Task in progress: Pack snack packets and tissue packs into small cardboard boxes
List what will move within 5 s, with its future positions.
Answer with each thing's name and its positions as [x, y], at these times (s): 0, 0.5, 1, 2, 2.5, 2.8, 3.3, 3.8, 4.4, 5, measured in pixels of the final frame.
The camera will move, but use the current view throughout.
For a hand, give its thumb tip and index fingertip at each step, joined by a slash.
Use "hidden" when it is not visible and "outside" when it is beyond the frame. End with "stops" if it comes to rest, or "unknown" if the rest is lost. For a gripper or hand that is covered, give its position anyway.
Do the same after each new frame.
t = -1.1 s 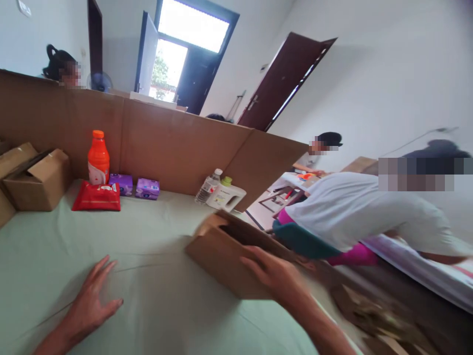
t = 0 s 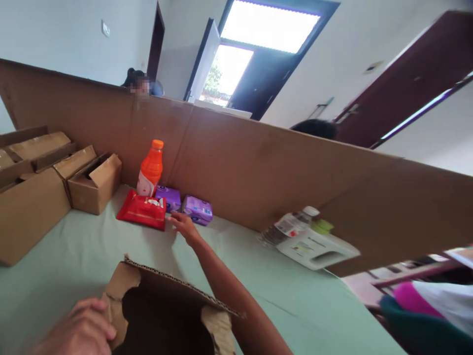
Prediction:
cardboard box with torn flaps: hidden hidden outside outside outside outside [152, 323] [46, 234] [39, 243] [39, 243]
red snack packet: [143, 210] [177, 244] [179, 252] [143, 323] [15, 228] stops
right hand: [166, 213]/[166, 215] [201, 262]/[198, 259] [174, 250]/[178, 245] outside outside/[229, 320] outside [211, 302]/[203, 284] [146, 321]/[141, 309] [134, 333]/[134, 310] outside

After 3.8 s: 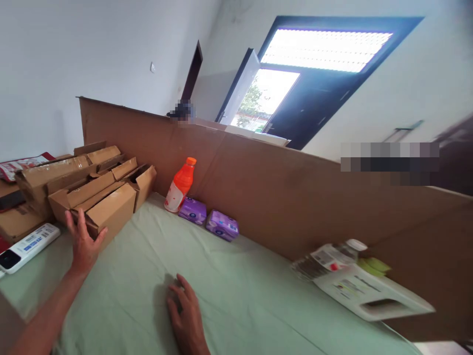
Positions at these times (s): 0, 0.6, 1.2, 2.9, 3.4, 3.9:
left hand: [105, 227]/[82, 207] [123, 311]/[128, 288] [105, 332]/[109, 310] [139, 237]/[135, 223] [140, 239]/[139, 231] [134, 238]/[136, 222]
right hand: [172, 299]/[167, 290] [160, 307]/[160, 291] outside [130, 248]/[120, 242] [120, 201]/[124, 209] [112, 201]/[111, 206]

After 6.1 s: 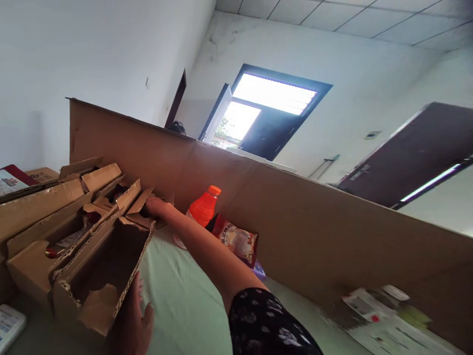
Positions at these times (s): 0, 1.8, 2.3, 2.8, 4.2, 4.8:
clear and orange snack packet: [70, 242] [69, 246] [67, 246] [68, 183] [265, 272] [265, 272]
left hand: [144, 304]/[138, 273] [153, 317]/[141, 281] unknown
right hand: [143, 216]/[143, 210] [92, 226]/[77, 231] [82, 225]/[82, 230] [131, 163]/[125, 169] [112, 196]/[114, 192] [115, 191]/[117, 187]

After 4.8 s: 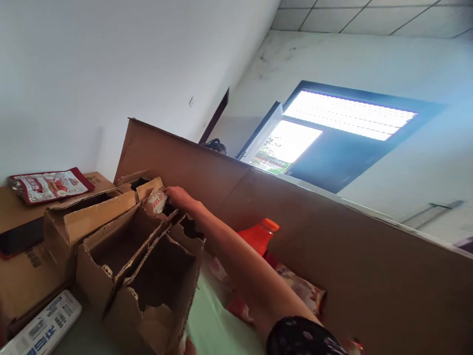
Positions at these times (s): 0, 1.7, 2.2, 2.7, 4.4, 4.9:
beige and white snack packet: [156, 201] outside stops
red and cream snack packet: hidden [99, 210] [88, 216] hidden [319, 309] [319, 309]
purple tissue pack: hidden hidden hidden hidden [141, 189] [148, 175]
right hand: [159, 201]/[160, 197] [108, 205]/[108, 214] [100, 215]/[95, 219] unknown

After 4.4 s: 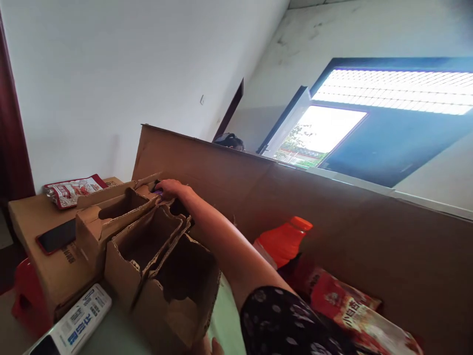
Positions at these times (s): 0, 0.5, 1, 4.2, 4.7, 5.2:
cardboard box with torn flaps: [181, 294] [181, 294] [181, 294] outside hidden hidden
purple tissue pack: [157, 190] [164, 177] [171, 162] outside hidden hidden
right hand: [157, 197]/[157, 192] [149, 198]/[150, 194] [179, 169]/[182, 153] outside unknown

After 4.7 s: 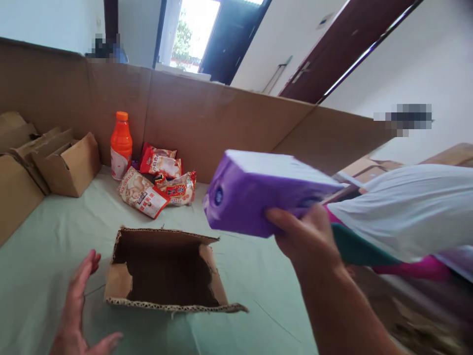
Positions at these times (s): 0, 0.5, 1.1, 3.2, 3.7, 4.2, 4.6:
small cardboard box: [70, 166] [70, 166] [70, 166] [70, 166] [73, 174] [120, 263] [138, 260]
cardboard box with torn flaps: [166, 271] [162, 276] [164, 270] hidden [296, 223] stops
purple tissue pack: [266, 194] [161, 273] [169, 280] hidden hidden hidden hidden
left hand: [115, 317]/[92, 266] [126, 307]/[128, 298] [128, 304]/[126, 269] [88, 228]/[84, 214] [57, 170]/[56, 172] [53, 311]/[62, 311] [86, 300]/[91, 285]
right hand: [253, 208]/[250, 186] [176, 282]/[170, 263] [206, 270]/[193, 243] unknown

